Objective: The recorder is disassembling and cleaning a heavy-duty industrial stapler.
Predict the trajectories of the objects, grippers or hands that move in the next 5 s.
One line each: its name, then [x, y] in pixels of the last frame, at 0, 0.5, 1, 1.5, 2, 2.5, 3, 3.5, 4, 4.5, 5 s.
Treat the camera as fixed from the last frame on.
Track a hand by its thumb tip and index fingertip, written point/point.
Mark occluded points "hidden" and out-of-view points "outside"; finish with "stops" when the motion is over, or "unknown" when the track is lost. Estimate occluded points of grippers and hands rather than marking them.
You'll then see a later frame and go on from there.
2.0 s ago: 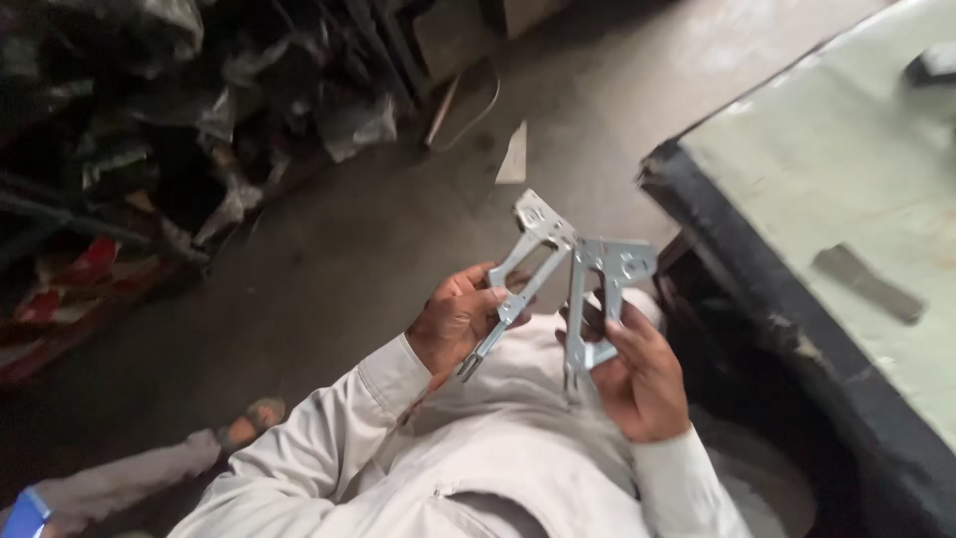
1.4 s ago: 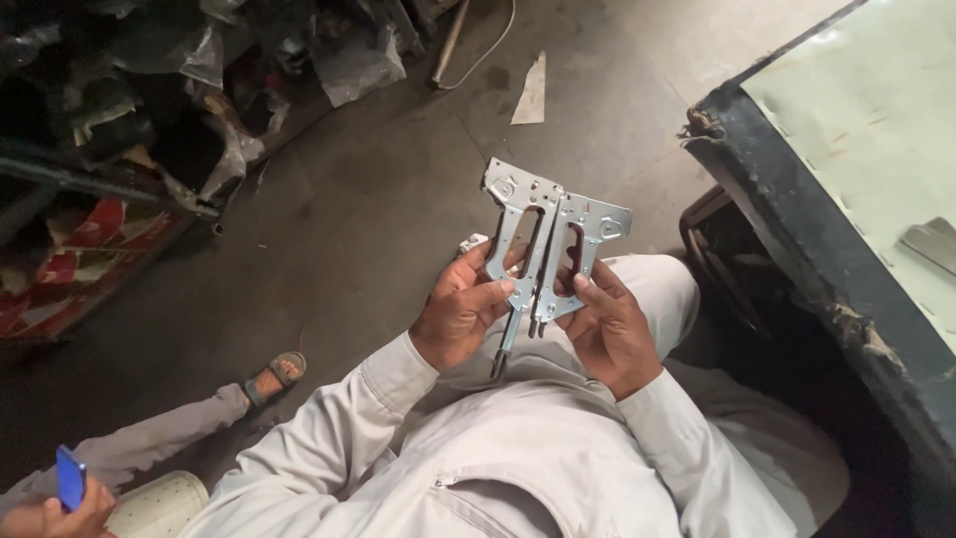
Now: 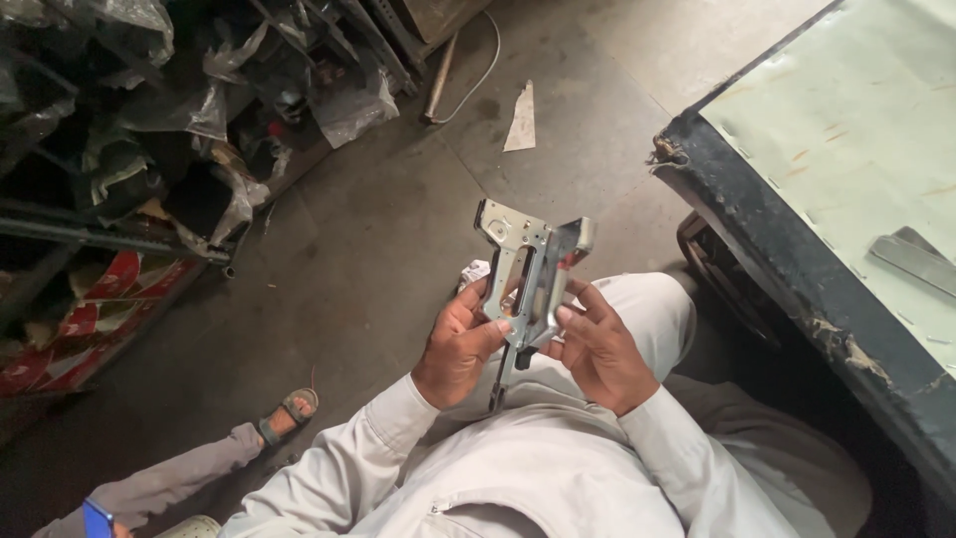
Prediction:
silver staple gun body with extended rail: [512, 278] [519, 298] [520, 292] [529, 295] [520, 293] [511, 281] [494, 269] [496, 266] [512, 268] [509, 267] [505, 263]
shiny bluish staple gun body: [550, 284] [558, 300] [557, 299] [553, 304] [563, 304] [560, 302] [563, 312] [562, 309] [569, 300] [581, 299] [562, 298]
left hand: [506, 326]/[516, 277] [514, 335]/[525, 288] [514, 331]/[525, 287] [512, 316]/[531, 290] [537, 344]/[506, 262] [508, 317]/[499, 272] [488, 296]/[496, 265] [485, 296]/[495, 262] [497, 297]/[507, 262] stops
right hand: [565, 310]/[550, 277] [549, 312]/[550, 288] [556, 299]/[545, 297] [558, 304]/[541, 294] [556, 311]/[538, 298] [563, 314]/[551, 305] [571, 319]/[564, 310] [567, 319]/[561, 302] [550, 328]/[568, 296] [577, 307]/[568, 288] [566, 307]/[551, 286]

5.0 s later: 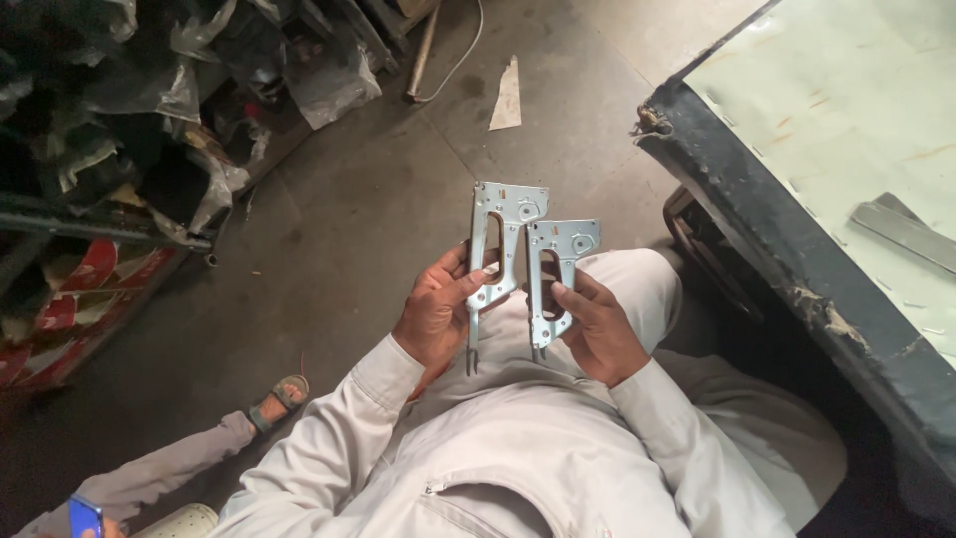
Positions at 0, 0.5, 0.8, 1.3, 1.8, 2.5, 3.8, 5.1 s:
silver staple gun body with extended rail: [494, 244] [495, 244] [498, 245] [501, 246] [501, 247] [495, 255] [487, 250] [503, 262]
left hand: [483, 273]/[495, 240] [485, 271]/[494, 241] [484, 275]/[494, 242] [486, 283]/[499, 243] [485, 285]/[502, 243] [468, 258]/[496, 253] [460, 245]/[489, 247] [477, 258]/[504, 250]

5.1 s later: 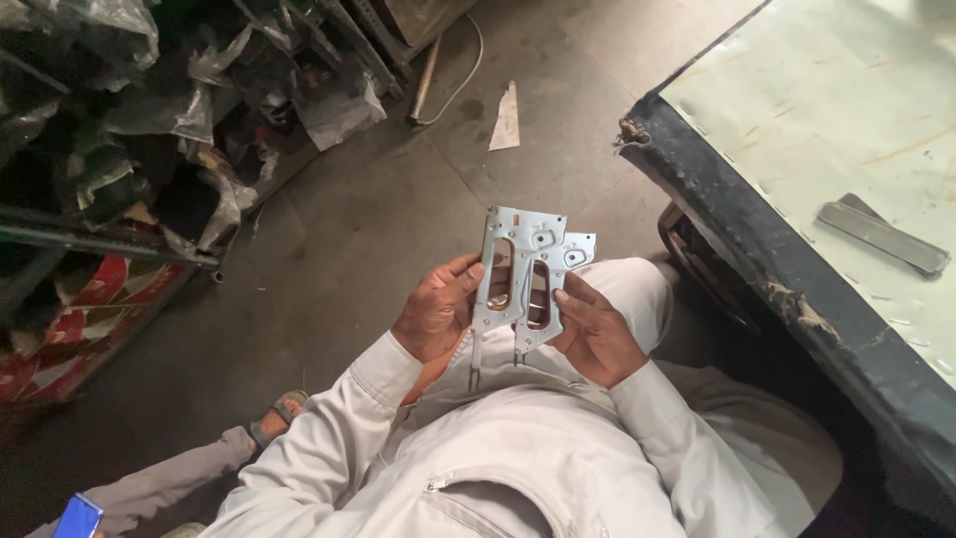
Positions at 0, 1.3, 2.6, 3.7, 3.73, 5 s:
silver staple gun body with extended rail: [503, 271] [505, 274] [507, 272] [483, 247] [481, 247] [471, 243]
left hand: [478, 267]/[504, 258] [483, 272]/[504, 268] [483, 273]/[506, 262] [467, 251]/[479, 243] [467, 251]/[479, 243] [450, 236]/[475, 241]
right hand: [561, 292]/[541, 270] [560, 292]/[539, 267] [562, 292]/[542, 268] [562, 290]/[538, 264] [562, 289]/[538, 264] [557, 262]/[527, 260]

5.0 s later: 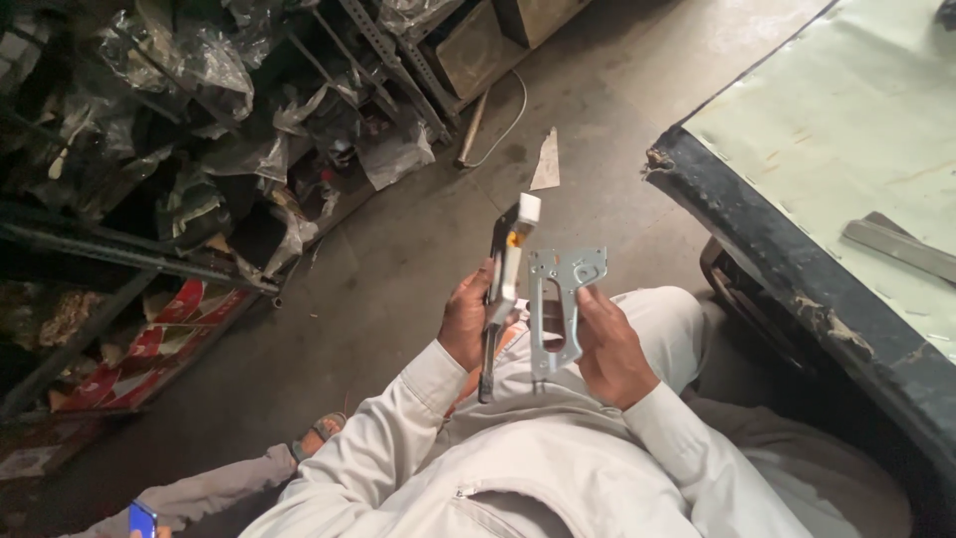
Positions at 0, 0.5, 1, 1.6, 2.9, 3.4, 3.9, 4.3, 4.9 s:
silver staple gun body with extended rail: [506, 269] [521, 287] [520, 294] [531, 295] [534, 288] [529, 290] [535, 287] [540, 288] [526, 238]
shiny bluish staple gun body: [557, 306] [573, 315] [563, 314] [564, 314] [598, 306] [594, 312] [596, 314] [596, 311] [947, 354]
left hand: [488, 261]/[511, 267] [514, 275]/[539, 277] [495, 261]/[539, 266] [511, 263]/[556, 280] [526, 275]/[545, 274] [526, 282]/[541, 278] [538, 281]/[552, 274] [533, 278]/[548, 266] [527, 260]/[535, 239]
right hand: [586, 288]/[558, 286] [569, 306]/[570, 277] [582, 289]/[570, 277] [585, 288]/[570, 283] [628, 296]/[619, 285] [627, 300]/[620, 289] [629, 303]/[623, 293] [635, 301]/[622, 291] outside

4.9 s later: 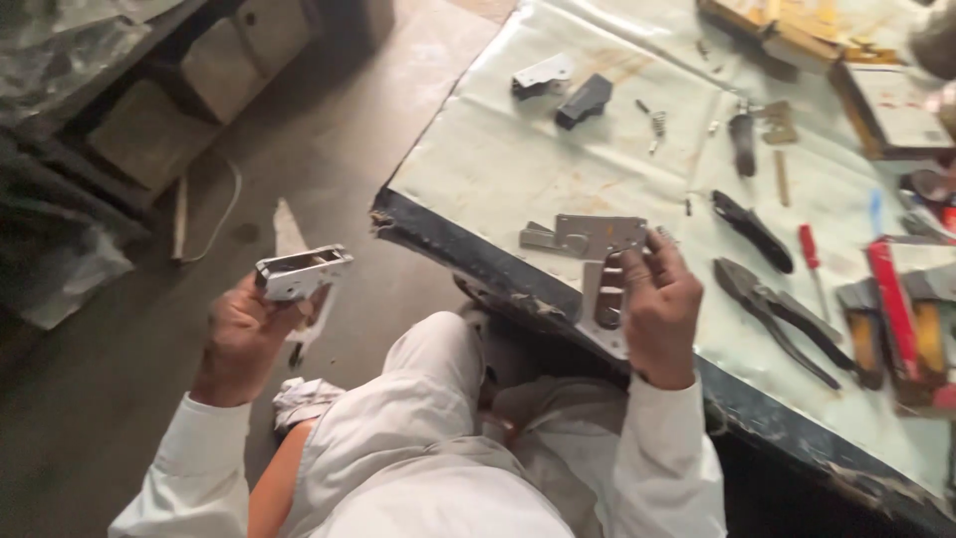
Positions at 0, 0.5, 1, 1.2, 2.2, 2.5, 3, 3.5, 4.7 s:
silver staple gun body with extended rail: [303, 284] [405, 199] [469, 184] [483, 189] [561, 217] [570, 225] [541, 255] [549, 249] [489, 262]
shiny bluish staple gun body: [608, 276] [705, 331] [723, 339] [717, 343] stops
left hand: [312, 306]/[314, 283] [411, 212]/[425, 191] [446, 189]/[494, 172] [463, 190]/[506, 176] [559, 238]/[578, 204] [563, 260]/[572, 231] [555, 255]/[577, 222] [531, 279]/[547, 246] [506, 310]/[534, 290]
right hand: [629, 252]/[631, 225] [721, 309]/[722, 288] [742, 328]/[770, 314] [746, 327]/[779, 321] [600, 246]/[619, 219] [595, 252]/[601, 220] [603, 249]/[592, 217] [569, 280]/[586, 245] [530, 306]/[566, 295]

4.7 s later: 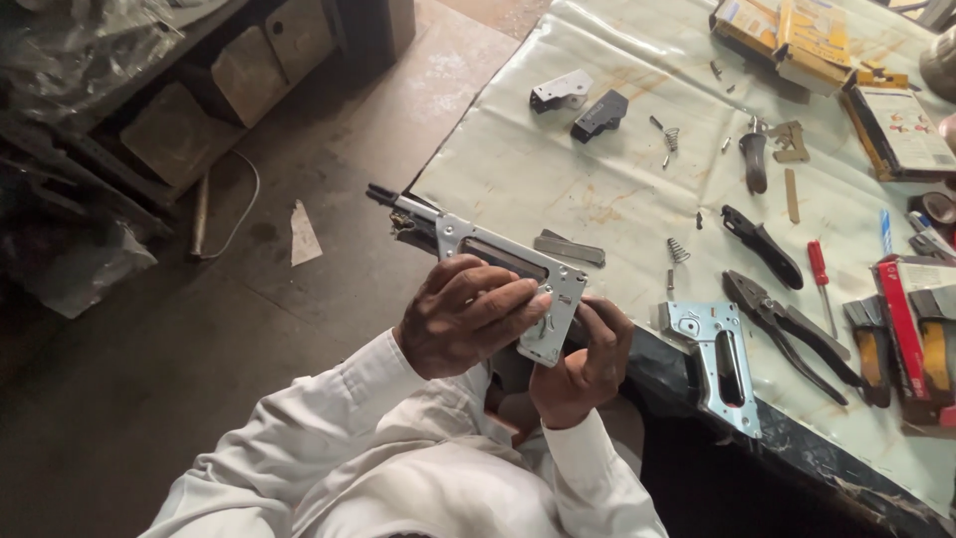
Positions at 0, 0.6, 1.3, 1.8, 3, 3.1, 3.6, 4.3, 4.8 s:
silver staple gun body with extended rail: [505, 269] [487, 279] [477, 304] [478, 309] [488, 301] [493, 297] [489, 300] [490, 276] [529, 276]
left hand: [520, 315]/[547, 296] [504, 315]/[526, 287] [488, 280]/[497, 248] [491, 286]/[497, 247] [497, 297]/[505, 254] [495, 309]/[511, 266] [484, 310]/[509, 292] [417, 238]/[448, 231] [440, 212]/[460, 214]
right hand: [542, 313]/[578, 303] [541, 306]/[557, 293] [516, 288]/[539, 254] [509, 288]/[521, 258] [524, 288]/[528, 266] [524, 303]/[525, 280] [514, 325]/[525, 296] [523, 316]/[548, 305] [583, 315]/[575, 309]

